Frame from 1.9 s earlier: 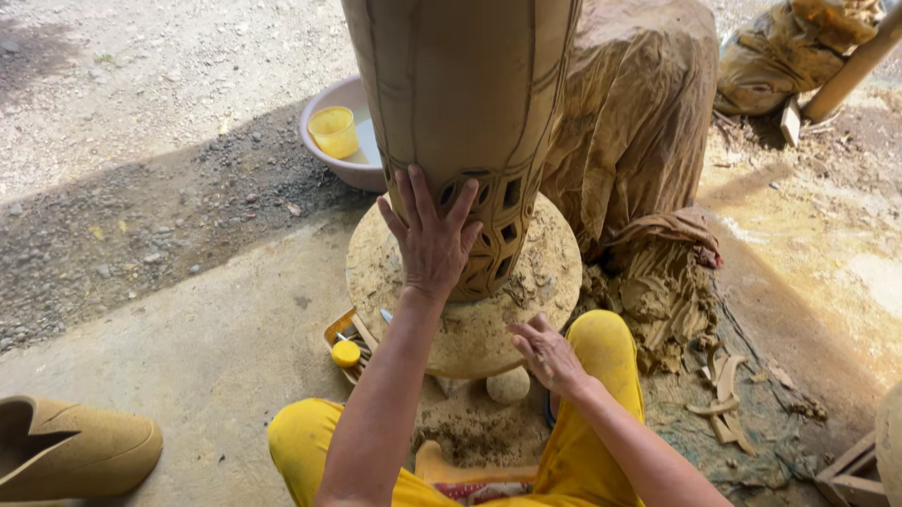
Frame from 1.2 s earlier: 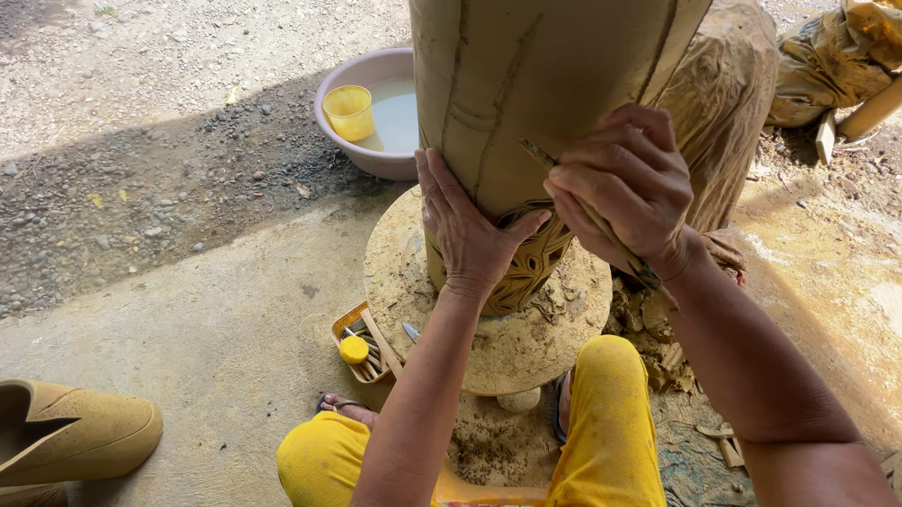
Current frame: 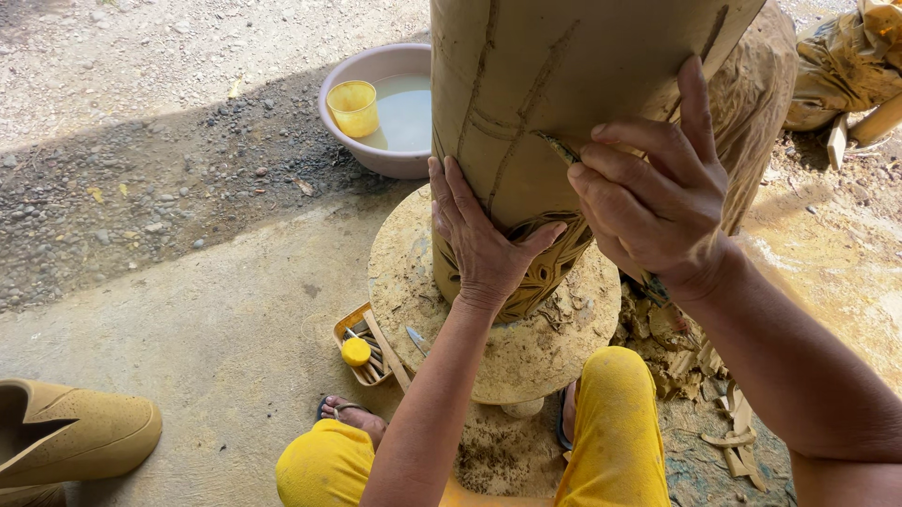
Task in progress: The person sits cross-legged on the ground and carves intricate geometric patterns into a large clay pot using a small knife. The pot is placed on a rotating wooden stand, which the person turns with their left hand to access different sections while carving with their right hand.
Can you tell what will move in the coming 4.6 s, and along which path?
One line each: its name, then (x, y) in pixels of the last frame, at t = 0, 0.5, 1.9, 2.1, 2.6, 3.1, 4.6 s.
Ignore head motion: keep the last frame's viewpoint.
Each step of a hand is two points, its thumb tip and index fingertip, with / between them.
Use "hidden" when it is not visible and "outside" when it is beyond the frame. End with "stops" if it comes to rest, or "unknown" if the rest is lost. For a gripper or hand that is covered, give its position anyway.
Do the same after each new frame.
long thin carving stick: (599, 206) (623, 230) (578, 256) (578, 253) (621, 255) (690, 243) (598, 279)
left hand: (565, 225)/(446, 160) (562, 228)/(445, 160) (554, 216)/(445, 175) (556, 217)/(446, 177) (561, 231)/(440, 178) (561, 231)/(440, 182) (548, 239)/(432, 173)
right hand: (572, 164)/(592, 187) (589, 176)/(603, 194) (542, 193)/(561, 215) (547, 191)/(562, 211) (567, 206)/(589, 219) (626, 193)/(647, 209) (581, 225)/(593, 246)

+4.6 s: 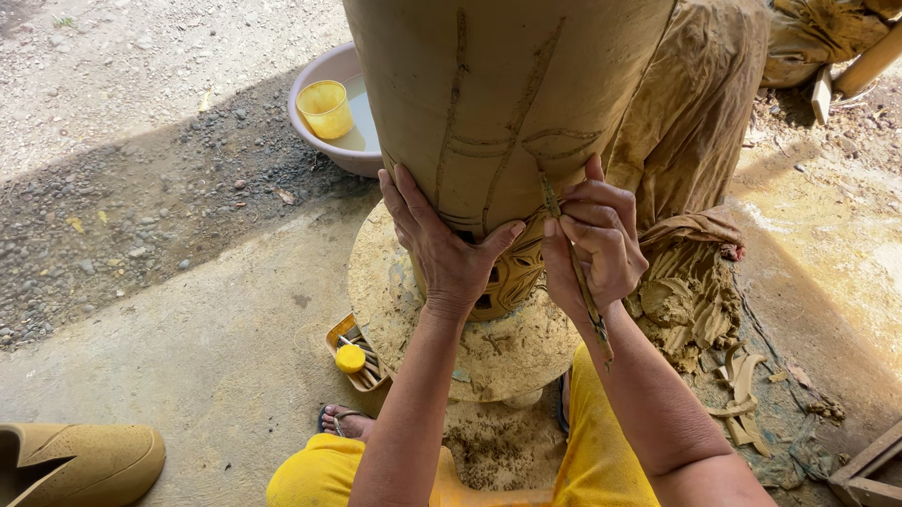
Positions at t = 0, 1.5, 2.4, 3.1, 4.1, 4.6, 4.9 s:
tall carved clay pot: (493, 134) (489, 139) (486, 139) (487, 123) (487, 114) (485, 103) (483, 107)
long thin carving stick: (575, 262) (560, 271) (596, 280) (706, 164) (753, 99) (777, 77) (772, 149)
left hand: (524, 225)/(395, 168) (519, 233)/(395, 181) (517, 230)/(394, 181) (527, 201)/(387, 135) (521, 199)/(386, 134) stops
right hand: (552, 207)/(566, 228) (536, 209)/(550, 231) (558, 226)/(569, 247) (565, 155)/(593, 146) (600, 109)/(625, 96) (653, 70)/(678, 68) (660, 115)/(676, 117)

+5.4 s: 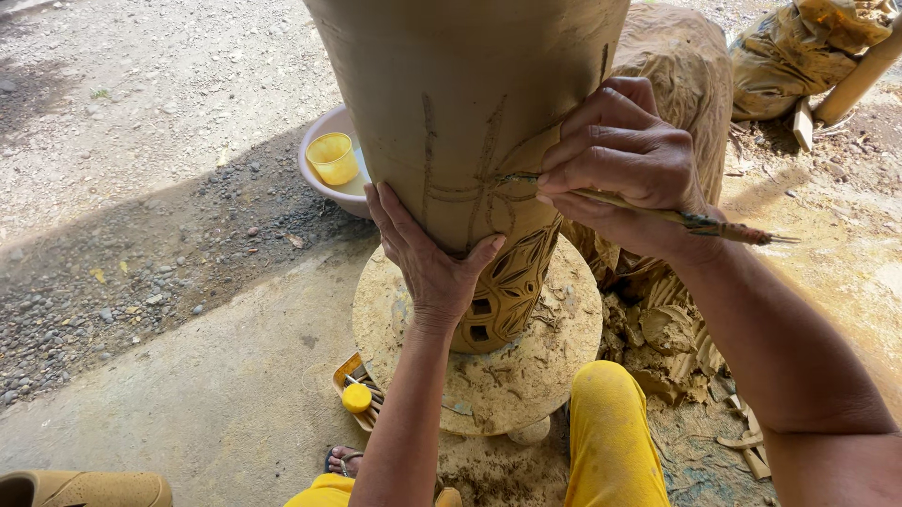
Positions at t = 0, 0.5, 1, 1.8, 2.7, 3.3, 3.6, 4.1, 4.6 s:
tall carved clay pot: (472, 155) (470, 158) (470, 157) (462, 166) (474, 211) (474, 211) (474, 211) (474, 211) (477, 188)
long thin carving stick: (641, 208) (657, 195) (695, 167) (729, 116) (613, 424) (555, 387) (503, 373) stops
small carving knife: (458, 408) (458, 408) (458, 408) (458, 408) (458, 408) (485, 406) (497, 405) (516, 404) (575, 268)
left hand: (506, 239)/(378, 185) (507, 240)/(380, 186) (504, 241)/(378, 187) (503, 245)/(379, 202) (483, 430)/(453, 389) (485, 447)/(468, 399) (470, 440)/(471, 431) (471, 381)/(461, 388) (495, 215)/(366, 160)
right hand: (527, 192)/(554, 190) (543, 177)/(572, 176) (578, 160)/(601, 157) (608, 115)/(626, 119) (564, 394)/(563, 388) (551, 383)/(559, 385) (502, 405)/(490, 386) (523, 408)/(512, 407) (574, 258)/(566, 258)

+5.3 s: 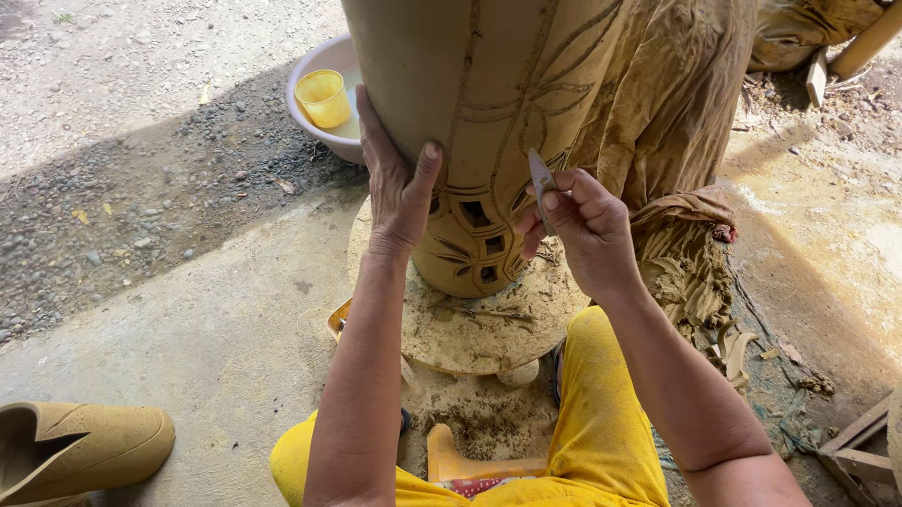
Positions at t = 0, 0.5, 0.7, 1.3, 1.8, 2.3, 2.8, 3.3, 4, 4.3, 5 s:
small carving knife: (544, 186) (532, 192) (534, 195) (521, 162) (527, 156) (525, 154) (517, 160) (510, 177) (504, 192) (543, 179) (549, 146)
left hand: (443, 148)/(354, 87) (491, 210)/(377, 126) (489, 205)/(383, 132) (499, 200)/(397, 144) (508, 198)/(403, 150) (510, 182)/(404, 154) (509, 183)/(405, 153) (506, 187)/(410, 158) (500, 189)/(411, 159) (502, 199)/(406, 158) (498, 204)/(404, 160)
right hand: (550, 196)/(537, 201) (544, 204)/(537, 179) (534, 199)/(531, 187) (520, 176)/(532, 138) (527, 170)/(536, 135) (524, 168)/(529, 158) (518, 180)/(523, 165) (511, 195)/(516, 182) (507, 209)/(510, 200) (533, 196)/(539, 183) (541, 168)/(549, 151)

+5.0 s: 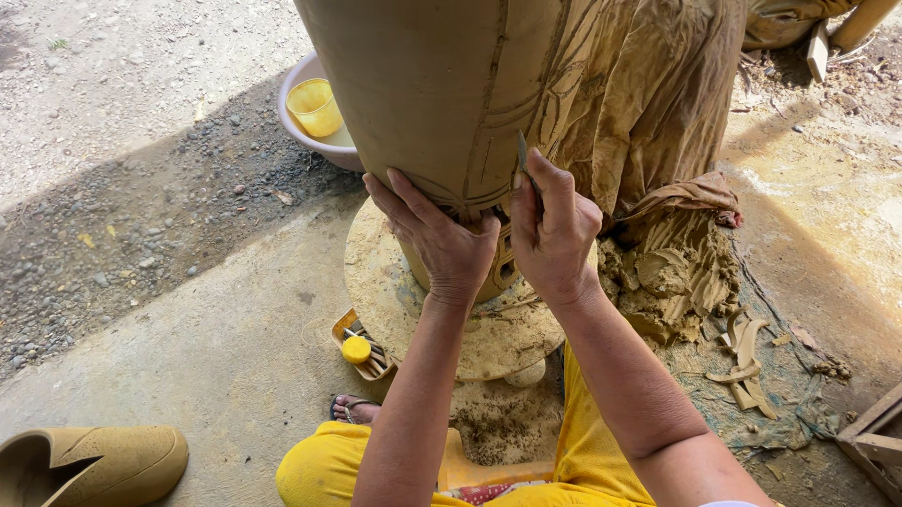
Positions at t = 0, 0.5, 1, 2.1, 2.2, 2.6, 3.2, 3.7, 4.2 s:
small carving knife: (523, 159) (518, 173) (511, 193) (507, 193) (504, 193) (499, 191) (512, 186) (517, 191) (508, 155)
right hand: (526, 175)/(531, 158) (520, 184)/(523, 172) (515, 208)/(518, 191) (506, 200)/(506, 176) (505, 201)/(504, 177) (503, 198)/(501, 175) (514, 192)/(516, 172) (519, 192)/(525, 174) (509, 164)/(517, 142)

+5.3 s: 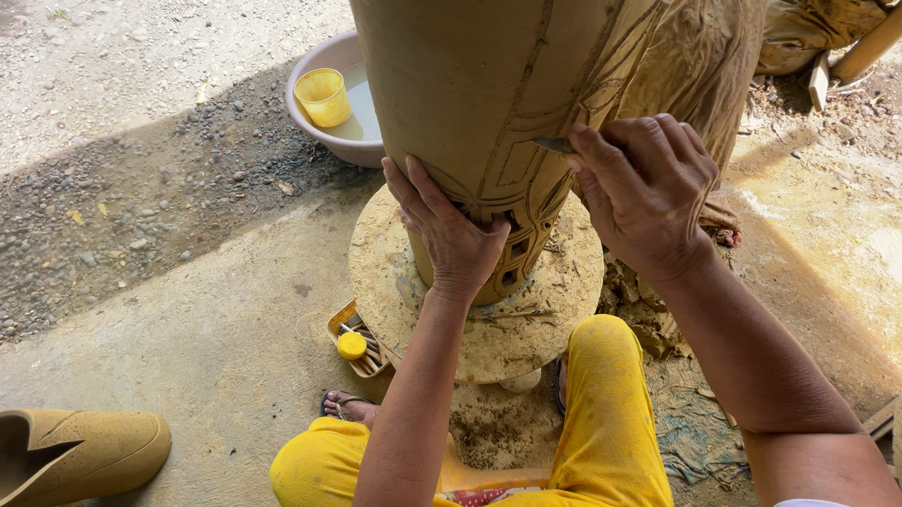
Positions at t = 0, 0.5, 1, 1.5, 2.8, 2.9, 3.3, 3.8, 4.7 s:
tall carved clay pot: (488, 127) (488, 127) (484, 125) (483, 123) (484, 135) (483, 132) (485, 137) (481, 141) (472, 148)
small carving knife: (561, 145) (586, 149) (558, 165) (561, 193) (558, 158) (555, 158) (553, 163) (548, 170) (535, 194)
left hand: (505, 212)/(407, 159) (504, 213)/(406, 159) (503, 210)/(406, 162) (503, 206)/(409, 158) (507, 205)/(401, 144) (506, 202)/(401, 146) (502, 198)/(403, 150) (504, 187)/(403, 151) (520, 188)/(404, 157)
right hand: (566, 147)/(576, 134) (598, 151)/(598, 141) (562, 176)/(564, 174) (565, 198)/(568, 205) (560, 174)/(570, 185) (555, 173)/(567, 185) (551, 175)/(566, 186) (544, 186)/(556, 195) (526, 213)/(541, 213)

